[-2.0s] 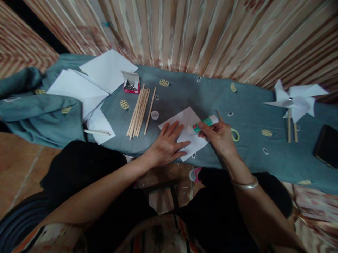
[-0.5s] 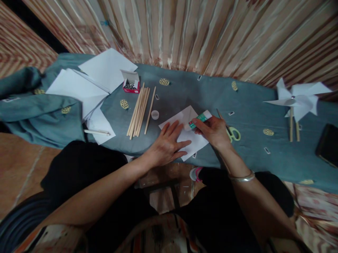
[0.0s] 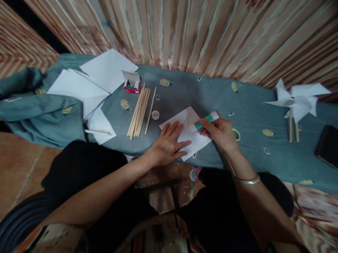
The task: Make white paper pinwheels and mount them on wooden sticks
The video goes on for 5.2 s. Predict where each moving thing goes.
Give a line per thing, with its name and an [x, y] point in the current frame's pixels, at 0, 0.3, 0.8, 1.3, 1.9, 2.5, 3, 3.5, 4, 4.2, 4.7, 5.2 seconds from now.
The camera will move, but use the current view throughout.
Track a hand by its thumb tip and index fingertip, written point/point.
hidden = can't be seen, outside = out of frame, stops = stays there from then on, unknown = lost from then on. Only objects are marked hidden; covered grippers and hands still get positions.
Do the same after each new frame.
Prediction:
green and white glue stick: [206, 121] [203, 121] [205, 123] [202, 122] [199, 120] [201, 121] [210, 120] [212, 117] [204, 121] [200, 123] [194, 127] [192, 129]
white glue stick cap: [156, 115] [156, 115] [156, 115] [156, 115] [156, 115] [156, 115] [156, 115] [156, 115] [158, 114] [167, 121] [171, 126] [173, 128]
left hand: [185, 154]/[190, 143] [185, 154]/[190, 143] [186, 154]/[191, 143] [185, 154]/[191, 143] [186, 154]/[191, 143] [185, 154]/[191, 143] [185, 154]/[191, 143] [161, 123]/[159, 100] [160, 119]/[163, 109] [168, 125]/[168, 111] [176, 132]/[176, 121] [175, 133]/[177, 123]
right hand: [199, 119]/[201, 127] [195, 120]/[198, 126] [197, 122]/[201, 129] [195, 121]/[198, 126] [192, 119]/[195, 124] [194, 121]/[197, 127] [201, 120]/[205, 127] [210, 120]/[208, 115] [204, 125]/[202, 117] [199, 126]/[198, 120] [193, 131]/[192, 123] [190, 134]/[189, 126]

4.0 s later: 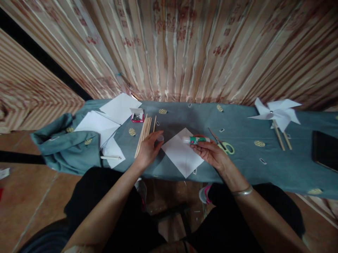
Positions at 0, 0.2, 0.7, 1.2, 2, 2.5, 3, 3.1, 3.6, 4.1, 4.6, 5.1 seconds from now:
green and white glue stick: [198, 140] [194, 142] [190, 146] [188, 147] [188, 149] [185, 151] [168, 131] stops
white glue stick cap: [160, 138] [168, 143] [171, 146] [173, 148] [174, 150] [173, 153] [165, 145] [164, 143] [158, 136] stops
left hand: [162, 141]/[164, 133] [169, 146]/[168, 134] [176, 151]/[175, 142] [176, 152]/[177, 143] [177, 155]/[178, 146] [179, 158]/[181, 148] [163, 136]/[164, 129] [165, 140]/[167, 130] [181, 171]/[184, 164] [180, 160]/[182, 160] [181, 157]/[180, 159] [181, 157]/[179, 159]
right hand: [197, 143]/[196, 137] [194, 145]/[193, 139] [189, 150]/[188, 143] [187, 153]/[187, 145] [188, 150]/[186, 145] [183, 152]/[182, 148] [198, 149]/[195, 147] [199, 152]/[194, 151] [202, 156]/[195, 154] [200, 156]/[194, 153] [194, 162]/[185, 155] [194, 162]/[183, 155]

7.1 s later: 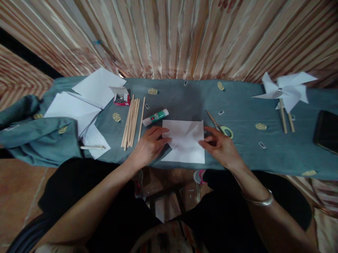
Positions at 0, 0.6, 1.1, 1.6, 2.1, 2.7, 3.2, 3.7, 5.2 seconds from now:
left hand: [165, 143]/[172, 141] [181, 162]/[183, 156] [181, 161]/[184, 157] [181, 161]/[186, 157] [182, 162]/[186, 157] [182, 162]/[186, 158] [183, 163]/[185, 159] [181, 162]/[186, 158] [176, 162]/[178, 160]
right hand: [199, 141]/[201, 129] [211, 146]/[207, 138] [194, 151]/[193, 150] [192, 147]/[190, 149] [192, 147]/[190, 148] [192, 148]/[185, 144] [186, 151]/[176, 142] [198, 133]/[193, 122] [198, 158]/[192, 153]

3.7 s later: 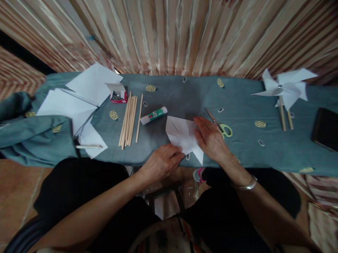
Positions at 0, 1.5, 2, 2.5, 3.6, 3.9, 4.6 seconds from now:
white paper square with pinwheel cuts: [185, 136] [181, 139] stops
left hand: [180, 161]/[185, 157] [175, 161]/[177, 159] [177, 163]/[182, 157] [176, 163]/[183, 157] stops
right hand: [198, 132]/[192, 120] [198, 156]/[192, 152] [188, 145]/[184, 146] [185, 141]/[184, 146] stops

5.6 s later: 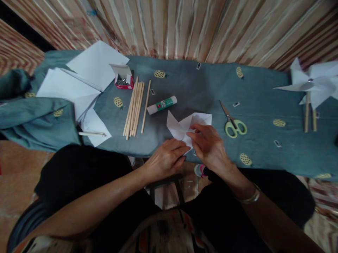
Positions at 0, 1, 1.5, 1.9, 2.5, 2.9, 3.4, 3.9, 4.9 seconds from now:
left hand: [184, 157]/[192, 150] [183, 156]/[191, 151] [172, 146]/[181, 141] [188, 161]/[191, 154] [184, 158]/[188, 155] [185, 159]/[187, 156] [185, 162]/[188, 157] [189, 164]/[198, 151] [190, 165]/[196, 151]
right hand: [194, 139]/[186, 137] [205, 131]/[196, 120] [213, 131]/[211, 126] [213, 138]/[212, 137] [217, 148]/[212, 144] [209, 148]/[206, 145] [204, 141]/[201, 142] [200, 140]/[198, 143] [201, 139]/[199, 142]

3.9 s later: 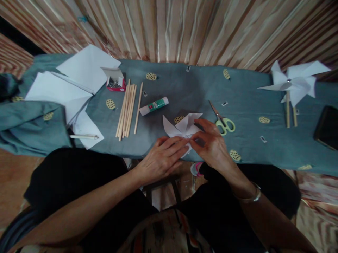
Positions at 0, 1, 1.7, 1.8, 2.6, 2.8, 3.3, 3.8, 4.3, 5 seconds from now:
right hand: [192, 139]/[190, 142] [192, 138]/[191, 141] [193, 138]/[190, 141] [193, 138]/[191, 142] [188, 144]/[192, 142] [186, 150]/[191, 146] [185, 150]/[191, 151] [188, 149]/[189, 151] [192, 144]/[193, 141] [194, 143]/[195, 144]

